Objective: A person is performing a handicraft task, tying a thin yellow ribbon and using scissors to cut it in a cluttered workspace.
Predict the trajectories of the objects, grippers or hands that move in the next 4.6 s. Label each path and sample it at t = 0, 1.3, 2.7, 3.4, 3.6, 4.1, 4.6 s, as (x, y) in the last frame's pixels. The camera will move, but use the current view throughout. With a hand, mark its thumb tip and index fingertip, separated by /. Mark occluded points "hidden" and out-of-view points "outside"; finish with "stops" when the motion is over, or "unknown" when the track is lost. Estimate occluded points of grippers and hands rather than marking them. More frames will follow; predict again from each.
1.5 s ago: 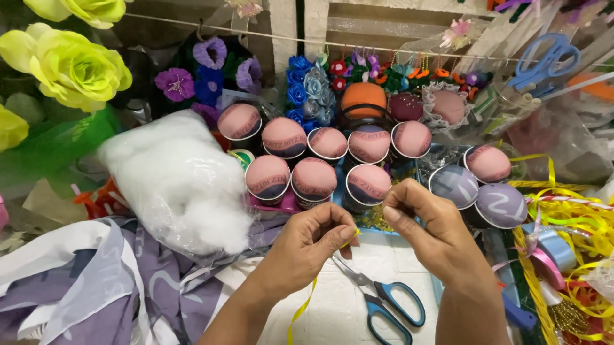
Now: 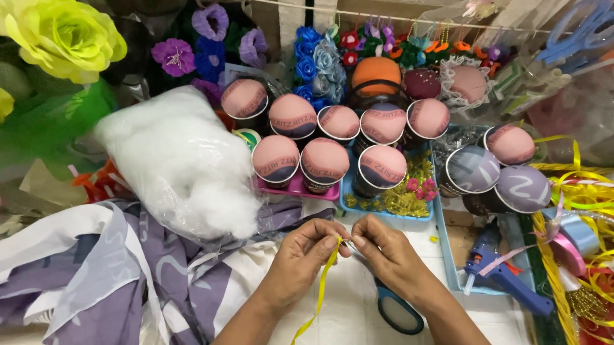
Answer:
thin yellow ribbon: (322, 284) (320, 285) (322, 292) (323, 294) (323, 292) (323, 295) (322, 299)
sewing needle with white thread: (346, 241) (352, 247) stops
left hand: (336, 238)/(339, 242) (336, 241)/(340, 245) (343, 251)/(346, 255) stops

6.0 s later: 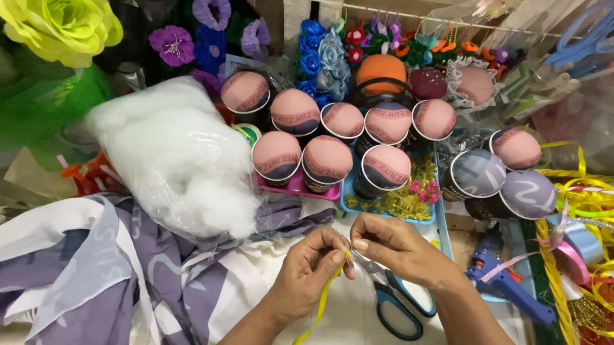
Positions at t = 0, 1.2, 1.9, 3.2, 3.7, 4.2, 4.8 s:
thin yellow ribbon: (324, 293) (322, 293) (317, 300) (290, 303) (296, 306) (313, 302) (321, 301)
sewing needle with white thread: (351, 248) (350, 248) (336, 242) hidden hidden (336, 230) (348, 241)
left hand: (342, 254)/(344, 253) (341, 249)/(341, 252) (336, 239)/(336, 246) (310, 218)/(309, 220) (319, 223)/(322, 225) (333, 237)/(334, 241) (344, 244)/(343, 250)
right hand: (354, 242)/(362, 251) (355, 238)/(363, 251) (345, 241)/(343, 244) unknown

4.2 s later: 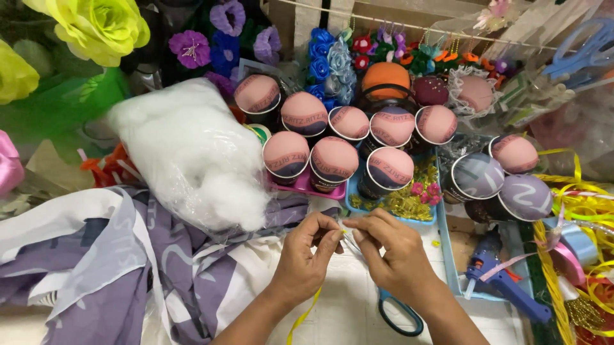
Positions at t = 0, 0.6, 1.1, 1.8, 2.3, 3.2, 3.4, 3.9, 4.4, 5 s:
thin yellow ribbon: (318, 292) (326, 292) (324, 300) (329, 279) (327, 282) (326, 289) (338, 284) (329, 290) (331, 281) (332, 279)
sewing needle with white thread: (341, 224) (352, 236) (349, 235) (344, 233) (364, 217) (359, 219) (363, 217) (351, 235) hidden hidden
left hand: (338, 231)/(338, 236) (348, 239)/(347, 244) (349, 245)/(353, 242) (337, 229)/(339, 237) (343, 233)/(340, 243) (348, 238)/(347, 246) (350, 244)/(354, 242) (345, 240)/(348, 243) (341, 240)/(347, 242) (339, 236)/(344, 241)
right hand: (356, 232)/(344, 224) (359, 236)/(360, 242) (363, 234)/(362, 240) (347, 242)/(345, 239) (373, 230)/(375, 242) (358, 238)/(356, 239) (362, 236)/(360, 235) (360, 236)/(360, 238) (356, 234)/(355, 237) (355, 236)/(352, 234)

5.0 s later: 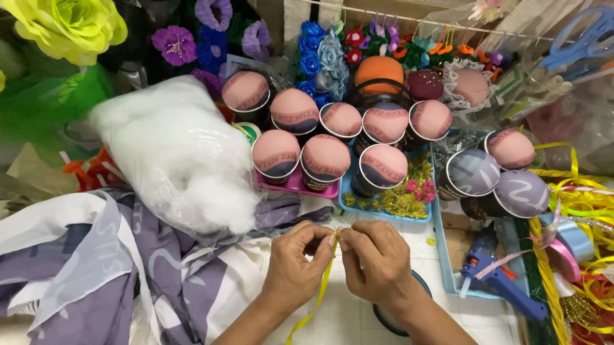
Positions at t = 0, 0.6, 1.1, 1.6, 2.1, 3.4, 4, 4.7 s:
thin yellow ribbon: (324, 282) (322, 285) (306, 307) (320, 290) (325, 283) (320, 291) (322, 286) (325, 281)
right hand: (347, 237)/(344, 235) (349, 238)/(346, 240) (351, 236)/(349, 238) (348, 240)/(344, 240) (343, 238)/(340, 233) (351, 234)/(352, 237) (346, 237)/(343, 235) (355, 231)/(346, 221)

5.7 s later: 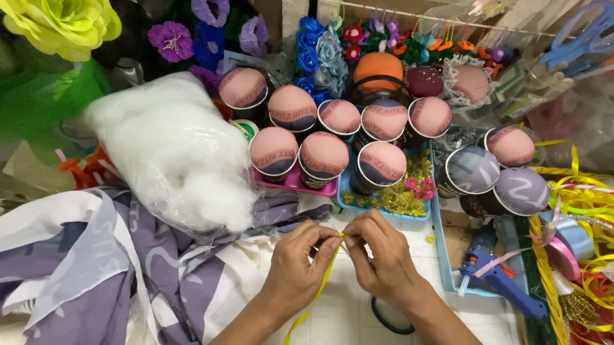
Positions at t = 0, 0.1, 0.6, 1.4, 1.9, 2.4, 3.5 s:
thin yellow ribbon: (323, 283) (302, 314) (293, 322) (312, 301) (309, 297) (294, 315) (291, 318)
right hand: (350, 235)/(350, 237) (354, 233)/(353, 235) (351, 237)/(349, 239) (346, 235)/(344, 235) (347, 232)/(338, 225) (345, 235)/(345, 240) (342, 235)/(342, 236)

